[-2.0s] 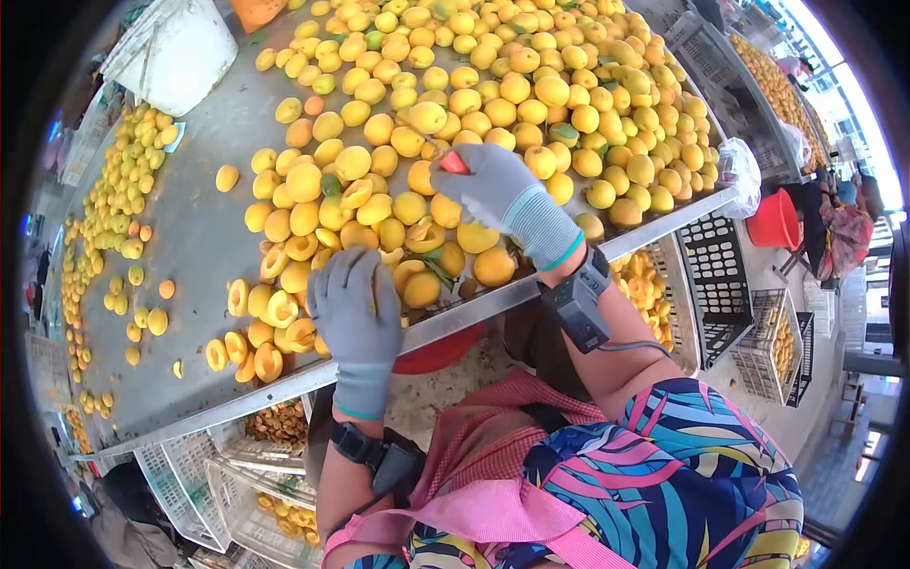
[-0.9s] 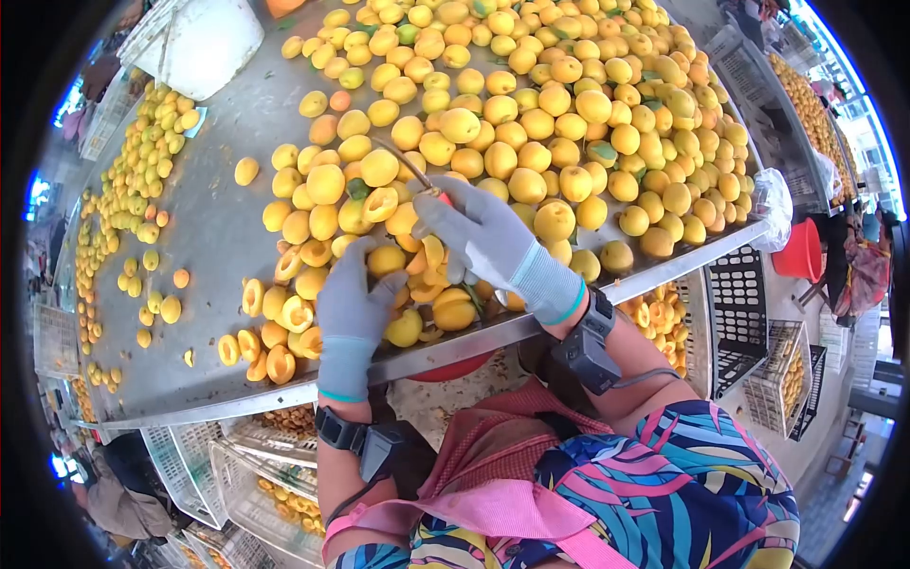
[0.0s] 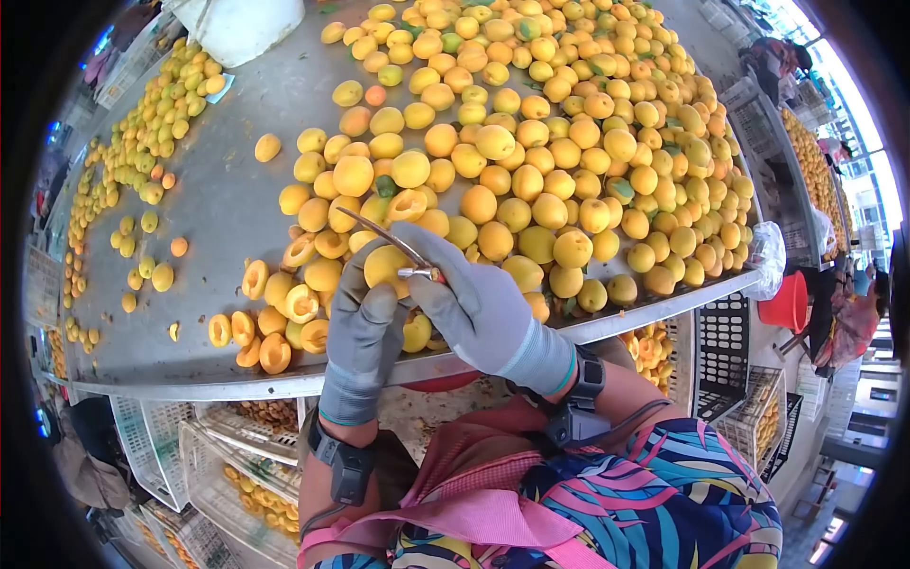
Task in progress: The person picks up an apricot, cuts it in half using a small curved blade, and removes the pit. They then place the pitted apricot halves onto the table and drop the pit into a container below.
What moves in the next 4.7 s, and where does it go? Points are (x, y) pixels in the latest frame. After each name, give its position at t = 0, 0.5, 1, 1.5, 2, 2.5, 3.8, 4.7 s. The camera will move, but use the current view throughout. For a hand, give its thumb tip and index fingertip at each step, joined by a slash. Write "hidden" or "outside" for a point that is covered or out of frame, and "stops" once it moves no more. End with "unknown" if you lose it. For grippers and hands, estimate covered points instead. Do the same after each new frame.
curved pitting knife with red handle: (424, 266) (415, 272) (411, 283) (397, 285) (377, 279) (404, 293) (396, 300) (400, 294)
yellow apricot: (388, 269) (381, 277) (370, 286) (354, 297) (349, 289) (347, 279) (358, 286) (362, 275)
left hand: (380, 293)/(393, 236) (376, 302)/(384, 241) (377, 314)/(371, 249) (367, 317)/(352, 260) (357, 302)/(343, 252) (335, 301)/(348, 243) (359, 306)/(356, 258) (339, 287)/(368, 263)
right hand: (414, 291)/(411, 230) (408, 297)/(399, 233) (400, 308)/(402, 240) (384, 309)/(385, 243) (387, 257)/(381, 317) (399, 319)/(393, 250) (393, 323)/(385, 240) (393, 321)/(391, 240)

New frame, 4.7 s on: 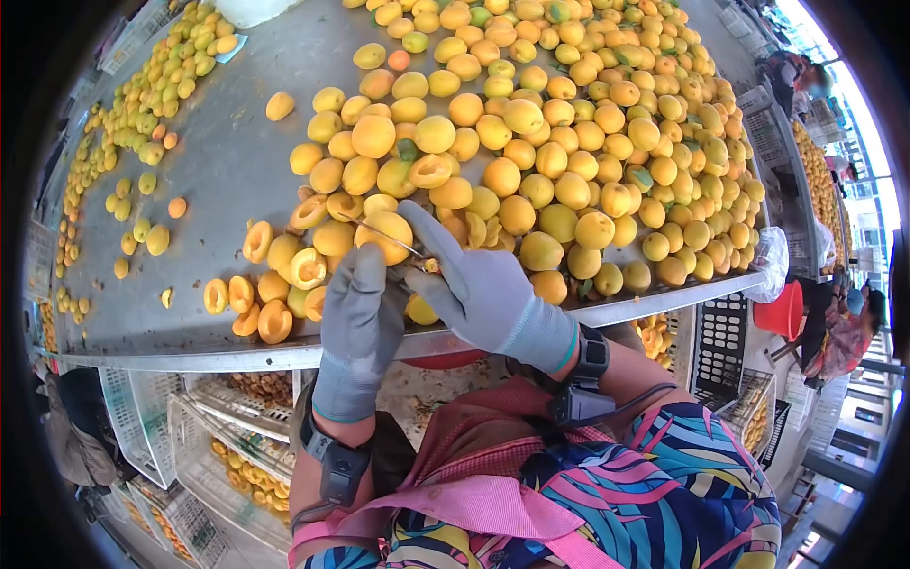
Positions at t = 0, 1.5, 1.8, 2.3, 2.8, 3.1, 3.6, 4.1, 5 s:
curved pitting knife with red handle: (424, 260) (428, 279) (440, 232) (524, 162) (532, 185) (513, 203) (435, 191) (486, 157) (549, 149)
yellow apricot: (384, 238) (381, 274) (378, 288) (383, 288) (427, 290) (417, 292) (416, 295) (425, 291) (425, 284)
left hand: (359, 247)/(390, 226) (407, 279)/(392, 264) (422, 298)/(406, 262) (409, 314)/(401, 250) (449, 317)/(442, 263) (455, 303)/(446, 263) (461, 303)/(453, 271) (457, 305)/(451, 282) (451, 283)/(438, 249)
right hand: (414, 289)/(418, 202) (420, 307)/(402, 230) (434, 253)/(420, 218) (473, 187)/(461, 169) (484, 178)/(456, 179) (446, 213)/(436, 202) (394, 206)/(385, 240) (478, 138)/(446, 190) (545, 122)/(514, 151)

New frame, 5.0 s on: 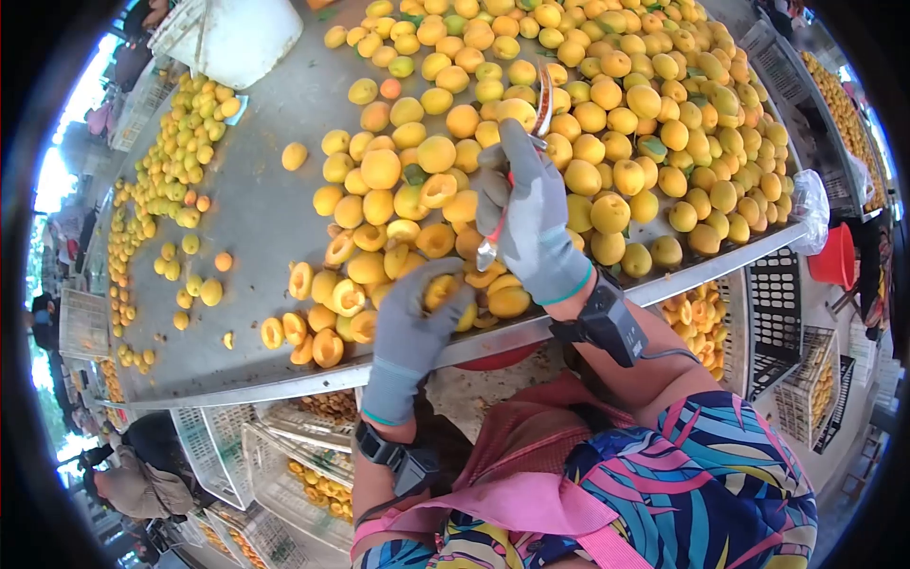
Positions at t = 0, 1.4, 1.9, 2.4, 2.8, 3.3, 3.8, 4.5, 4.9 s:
curved pitting knife with red handle: (529, 149) (431, 239) (442, 243) (450, 249) (452, 253) (442, 256) (450, 253) (436, 267) (454, 242)
large orange apricot: (381, 168) (379, 222) (396, 227) (396, 233) (396, 240) (389, 243) (399, 240) (394, 252) (407, 242)
left hand: (469, 294)/(454, 264) (345, 235)/(382, 195) (371, 241)/(398, 200) (394, 249)/(393, 200) (411, 260)/(381, 210) (400, 256)/(373, 210) (419, 257)/(380, 212) (426, 256)/(379, 222) (426, 273)/(389, 229)
right hand: (517, 124)/(496, 160) (427, 265)/(424, 191) (436, 274)/(434, 192) (443, 274)/(436, 185) (437, 273)/(428, 192) (435, 283)/(426, 197) (442, 281)/(425, 203) (437, 293)/(420, 205) (446, 267)/(425, 215)

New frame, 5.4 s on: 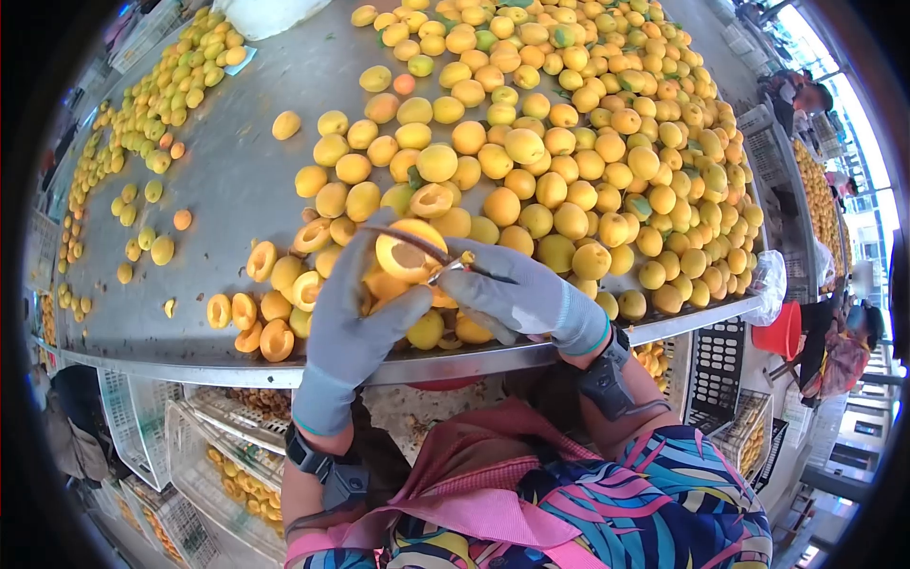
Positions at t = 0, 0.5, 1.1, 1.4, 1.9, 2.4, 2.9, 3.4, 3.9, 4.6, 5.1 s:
curved pitting knife with red handle: (452, 263) (610, 205) (464, 243) (535, 170) (606, 172) (612, 169) (601, 171) (555, 168) (452, 251) (435, 267) (442, 266)
large orange apricot: (409, 250) (422, 288) (436, 313) (468, 299) hidden hidden hidden hidden hidden hidden hidden
yellow-orange apricot: (363, 201) (363, 201) (363, 201) (363, 201) (363, 201) (363, 201) (369, 203) (369, 206) (399, 220) (400, 242) (400, 241)
left hand: (409, 278)/(383, 220) (450, 300)/(433, 256) (491, 325)/(463, 283) (509, 317)/(484, 283) (527, 313)/(519, 269) (447, 241)/(434, 195) (372, 213)/(360, 173) (383, 216)/(372, 180) (356, 212)/(408, 186) (384, 243)/(393, 213) (404, 261)/(380, 215)
right hand: (445, 278)/(424, 259) (586, 191)/(540, 179) (432, 260)/(431, 249) (540, 161)/(494, 208) (617, 164)/(572, 182) (620, 163)/(580, 176) (604, 160)/(569, 176) (556, 167)/(517, 179) (445, 276)/(452, 199) (426, 296)/(440, 210) (432, 293)/(430, 207)

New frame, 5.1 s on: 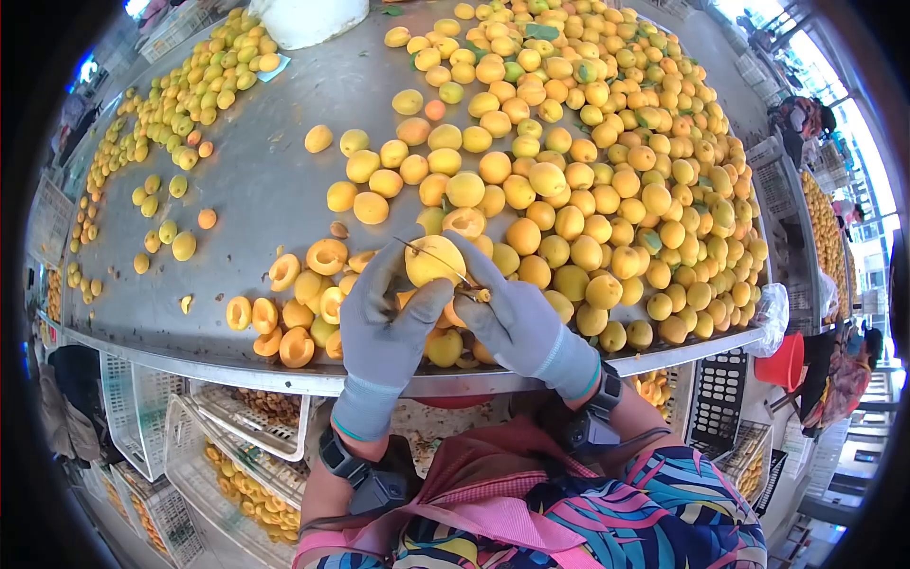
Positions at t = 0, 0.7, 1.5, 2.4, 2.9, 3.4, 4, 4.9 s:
curved pitting knife with red handle: (471, 289) (467, 294) (466, 297) (463, 308) (481, 283) (494, 292) (468, 323) (473, 330)
yellow apricot: hidden hidden hidden hidden (415, 270) (442, 308) (432, 331) (405, 332)
left hand: (439, 282)/(416, 237) (427, 275)/(436, 242) (419, 271)/(441, 241) (445, 295)/(420, 248) (439, 295)/(418, 243) (474, 329)/(449, 280) (464, 357)/(435, 296) (433, 365)/(418, 296)
right hand: (459, 313)/(462, 234) (453, 315)/(464, 233) (450, 315)/(471, 236) (456, 334)/(453, 243) (483, 304)/(460, 253) (493, 311)/(472, 252) (456, 345)/(449, 277) (478, 366)/(443, 332)

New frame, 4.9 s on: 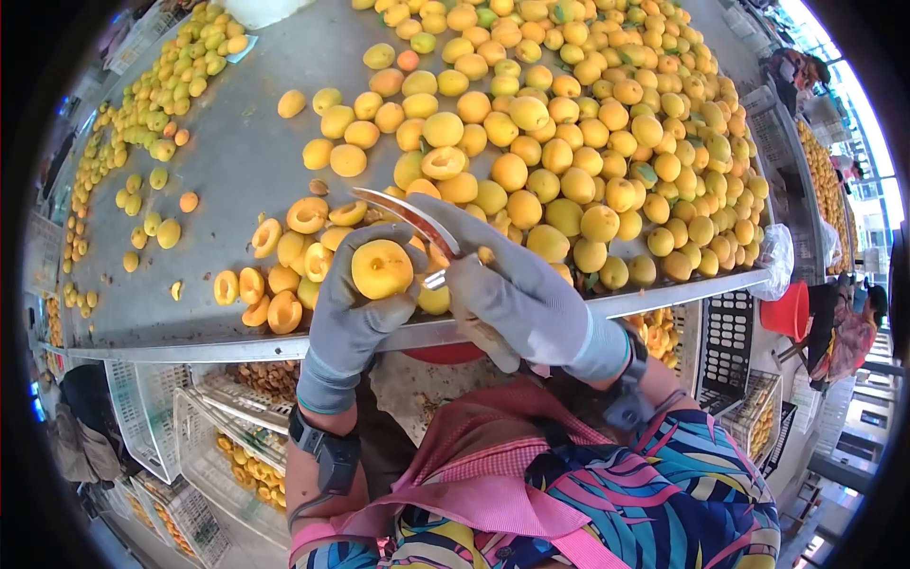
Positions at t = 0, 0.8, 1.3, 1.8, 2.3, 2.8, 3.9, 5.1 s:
curved pitting knife with red handle: (452, 256) (433, 285) (433, 281) (429, 277) (428, 268) (430, 262) (433, 263) (434, 282)
yellow apricot: (381, 269) (374, 255) (385, 257) (379, 259) (376, 250) (376, 239) (379, 247) (388, 256)
left hand: (416, 303)/(396, 235) (396, 278)/(382, 216) (401, 272)/(388, 223) (410, 274)/(390, 219) (395, 272)/(385, 219) (397, 263)/(377, 205) (399, 259)/(371, 208) (414, 265)/(396, 230)
right hand: (460, 293)/(422, 266) (421, 313)/(421, 222) (426, 309)/(426, 214) (422, 311)/(414, 222) (418, 300)/(410, 209) (412, 292)/(404, 202) (418, 291)/(408, 206) (400, 309)/(388, 209)

